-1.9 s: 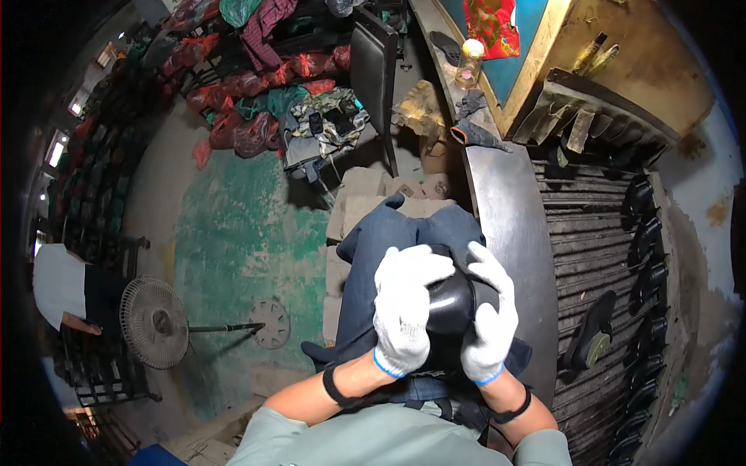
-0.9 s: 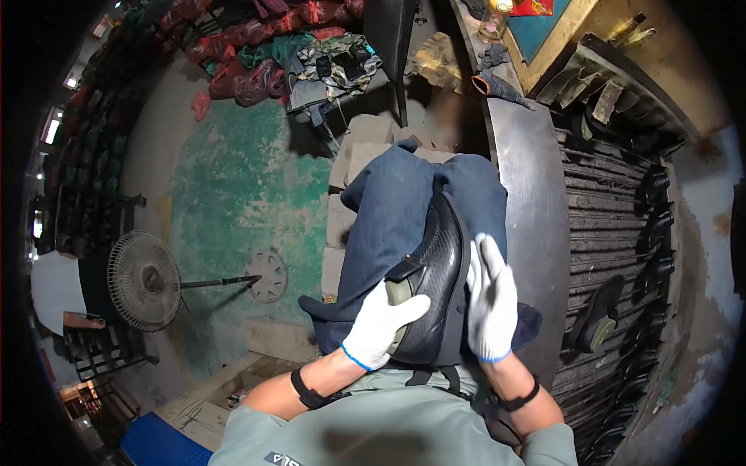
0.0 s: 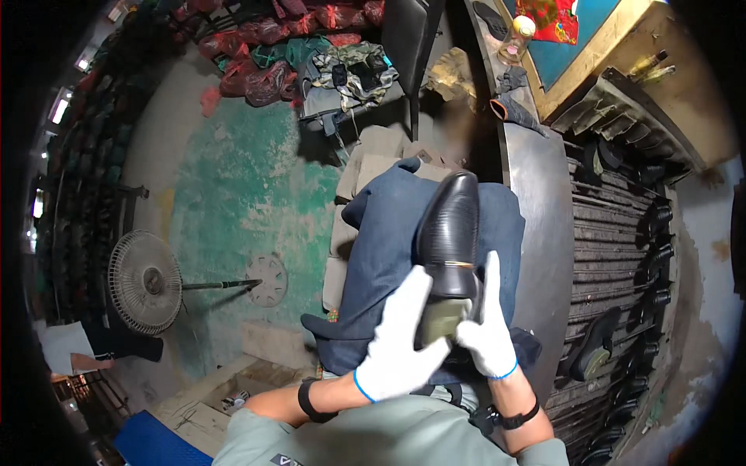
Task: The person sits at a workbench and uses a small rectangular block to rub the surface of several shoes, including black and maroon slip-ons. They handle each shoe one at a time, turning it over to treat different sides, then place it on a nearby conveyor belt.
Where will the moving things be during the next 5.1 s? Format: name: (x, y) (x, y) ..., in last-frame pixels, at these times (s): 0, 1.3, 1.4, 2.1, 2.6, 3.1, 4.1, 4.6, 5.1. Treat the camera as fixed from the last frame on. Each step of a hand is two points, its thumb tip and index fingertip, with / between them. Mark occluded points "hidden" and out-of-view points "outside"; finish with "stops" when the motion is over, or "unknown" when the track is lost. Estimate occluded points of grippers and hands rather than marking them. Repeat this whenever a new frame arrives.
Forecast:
black perforated slip-on shoe on green last: (449, 256) (474, 292) (469, 290) (481, 250) (476, 275) (470, 282) (469, 276) (464, 273) (464, 271)
left hand: (443, 342)/(425, 282) (455, 246)/(445, 206) (454, 257)/(436, 218) (416, 275)/(448, 270) (431, 237)/(441, 224) (449, 238)/(447, 215) (440, 237)/(444, 216) (441, 241)/(439, 212) (435, 235)/(436, 211)
right hand: (456, 311)/(487, 250) (485, 298)/(465, 286) (484, 295)/(463, 284) (482, 285)/(500, 240) (497, 290)/(463, 277) (485, 306)/(464, 281) (486, 297)/(468, 272) (481, 295)/(465, 268) (483, 290)/(463, 268)

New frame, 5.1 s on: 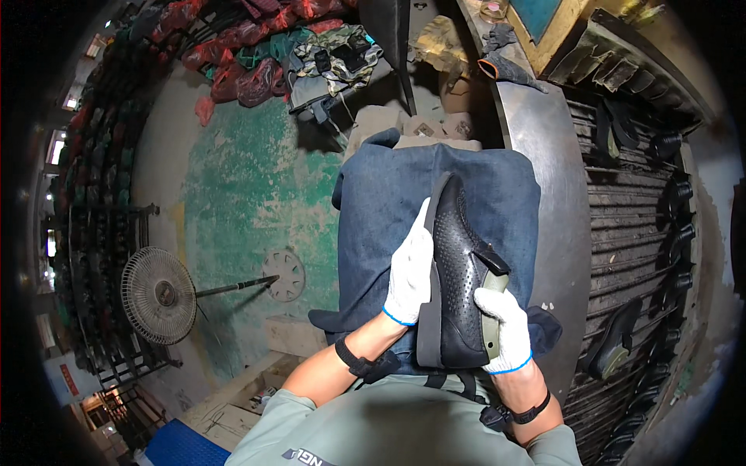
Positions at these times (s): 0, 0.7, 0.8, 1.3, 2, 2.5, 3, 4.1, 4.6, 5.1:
black perforated slip-on shoe on green last: (459, 275) (452, 280) (453, 280) (461, 260) (509, 193) (634, 235) (630, 254) stops
black slip-on shoe upper on green last: (607, 137) (607, 137) (607, 137) (607, 137) (607, 137) (607, 137) (607, 137) (613, 135) (619, 189) (521, 205)
black ribbed rubber sole: (621, 123) (621, 123) (621, 123) (621, 123) (621, 123) (621, 123) (621, 123) (420, 252) (428, 242) (438, 189)
left hand: (424, 235)/(426, 204) (426, 236)/(422, 210) (428, 237)/(422, 208) (445, 232)/(441, 205) (458, 244)/(483, 235) (468, 257)/(477, 244) (464, 220)/(477, 249) (443, 219)/(431, 182) (448, 168)/(453, 142) (419, 119)/(461, 107)
right hand: (481, 297)/(459, 270) (482, 284)/(457, 269) (483, 280)/(457, 266) (489, 278)/(473, 256) (465, 266)/(527, 219) (614, 246)/(631, 242) (631, 208)/(654, 221) (597, 152)/(610, 156) (620, 227)/(586, 193) (491, 290)/(537, 220)

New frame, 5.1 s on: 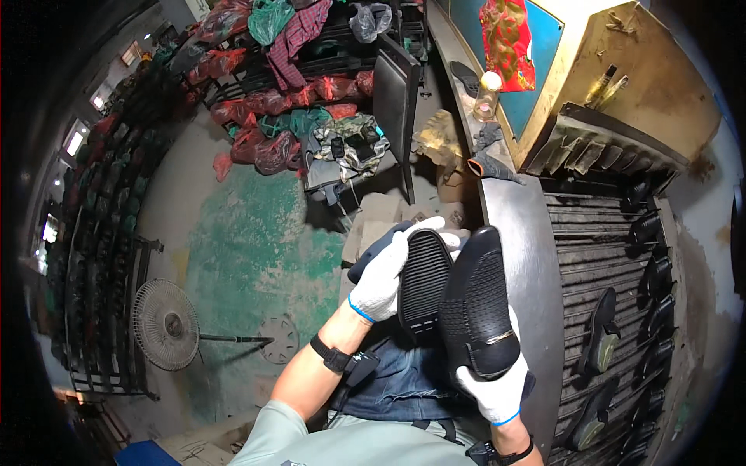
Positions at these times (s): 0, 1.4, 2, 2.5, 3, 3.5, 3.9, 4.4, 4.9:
black slip-on shoe upper on green last: (480, 305) (445, 308) (427, 300) (412, 283) (446, 296) (457, 302) (454, 313) (442, 327) (440, 322)
black ribbed rubber sole: (424, 283) (428, 251) (435, 279) (473, 305) (475, 315) (485, 319) (485, 328) (473, 338) (469, 336)
left hand: (406, 233)/(443, 222) (447, 280)/(452, 228) (385, 249)/(400, 235) (376, 276)/(411, 261) (423, 279)/(443, 268) (439, 288)/(452, 278) (441, 310)/(446, 291) (445, 339)/(445, 327) (444, 340)/(439, 323)
right hand: (455, 372)/(501, 316) (434, 366)/(474, 311) (474, 342)/(441, 334) (500, 302)/(491, 265) (490, 295)/(474, 270) (498, 293)/(475, 275) (484, 317)/(473, 284) (476, 345)/(471, 328) (467, 346)/(466, 330)

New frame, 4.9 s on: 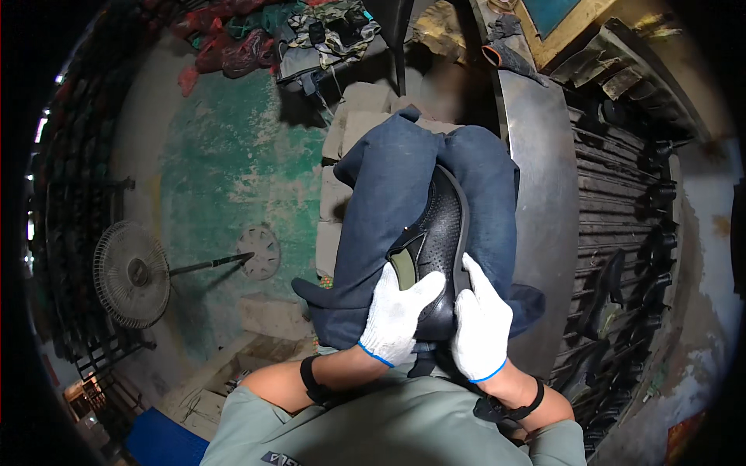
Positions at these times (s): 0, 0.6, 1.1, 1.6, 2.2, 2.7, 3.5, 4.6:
black slip-on shoe upper on green last: (434, 254) (424, 264) (447, 215) (490, 259) (483, 261) (488, 271) (483, 220) (562, 217)
black ribbed rubber sole: (462, 256) (450, 263) (475, 220) (469, 257) (464, 265) (469, 286) (446, 222) (543, 215)
left hand: (436, 279)/(431, 252) (420, 312)/(407, 264) (447, 303)/(412, 236) (442, 228)/(441, 189) (449, 195)/(448, 170) (479, 201)/(462, 166) (420, 226)/(446, 217) (495, 175)/(470, 107)
right hand: (467, 291)/(465, 266) (494, 202)/(461, 177) (460, 262)/(494, 206) (522, 274)/(458, 245) (516, 266)/(466, 245) (507, 254)/(458, 242) (476, 260)/(475, 219) (553, 252)/(564, 227)

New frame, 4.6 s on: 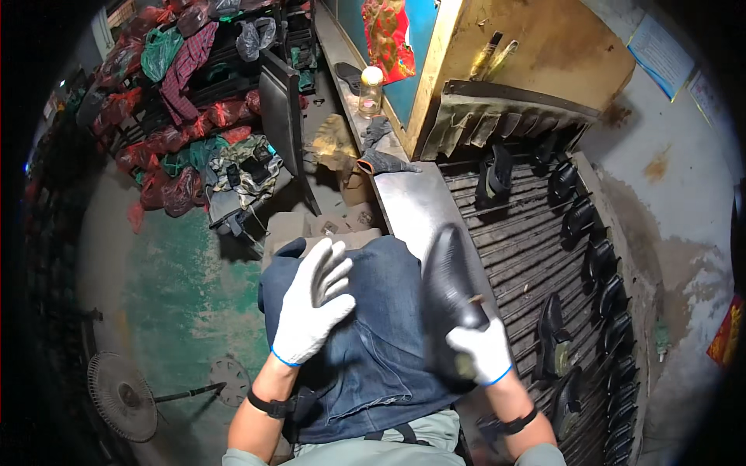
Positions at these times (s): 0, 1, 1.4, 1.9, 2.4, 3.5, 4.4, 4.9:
black slip-on shoe upper on green last: (452, 301) (537, 283) (537, 283) (537, 283) (539, 286) (536, 292) stops
black ribbed rubber sole: (429, 309) (523, 284) (523, 284) (523, 284) (523, 290) (522, 297) stops
black slip-on shoe upper on green last: (487, 186) (487, 186) (487, 186) (487, 186) (487, 186) (470, 240) (364, 309) (369, 311)
black ribbed rubber sole: (500, 168) (492, 174) (342, 277) (354, 305) (356, 291) (348, 300) (317, 253) (326, 256)
left hand: (353, 303)/(331, 247) (306, 291)/(309, 277) (310, 290)/(330, 254) (316, 303)/(322, 277) (318, 293)/(333, 268) (313, 250)/(339, 239) (304, 257)/(334, 222) (334, 281)/(344, 229)
right hand: (451, 334)/(461, 307) (483, 191)/(485, 189) (435, 255)/(459, 237) (480, 248)/(506, 220) (530, 336)/(529, 308) (489, 271)/(448, 249) (376, 377)/(403, 313) (378, 377)/(404, 313)

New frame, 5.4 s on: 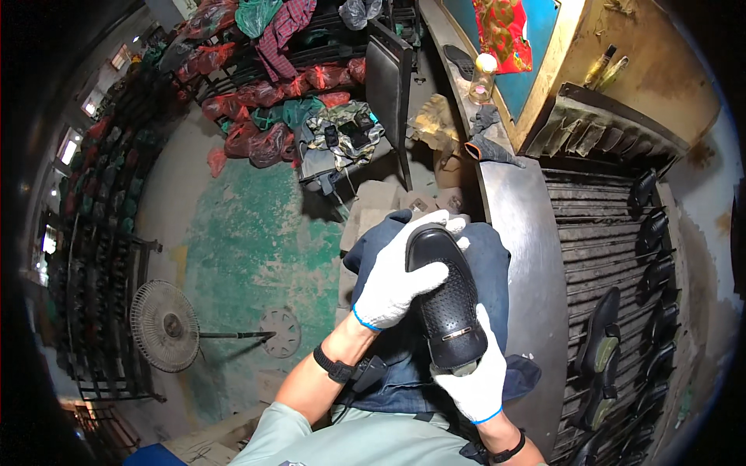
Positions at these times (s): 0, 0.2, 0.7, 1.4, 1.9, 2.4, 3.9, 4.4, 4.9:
black slip-on shoe upper on green last: (446, 301) (442, 294) (412, 294) (431, 283) (458, 287) (464, 299) (429, 325) (465, 281) (476, 318)
black ribbed rubber sole: (424, 238) (415, 241) (474, 294) (478, 289) (489, 292) (491, 300) (453, 327) (441, 284) (454, 323)
left hand: (446, 270)/(443, 215) (440, 269)/(432, 223) (384, 237)/(399, 222) (383, 266)/(426, 245) (428, 272)/(450, 257) (451, 293)/(455, 272) (428, 342)/(428, 319) (460, 364)/(456, 308) (431, 251)/(443, 229)
right hand: (431, 366)/(478, 310) (428, 361)/(475, 304) (468, 342)/(456, 339) (509, 294)/(484, 257) (507, 287)/(486, 258) (500, 298)/(481, 271) (493, 268)/(453, 257) (458, 333)/(479, 280) (498, 329)/(452, 314)

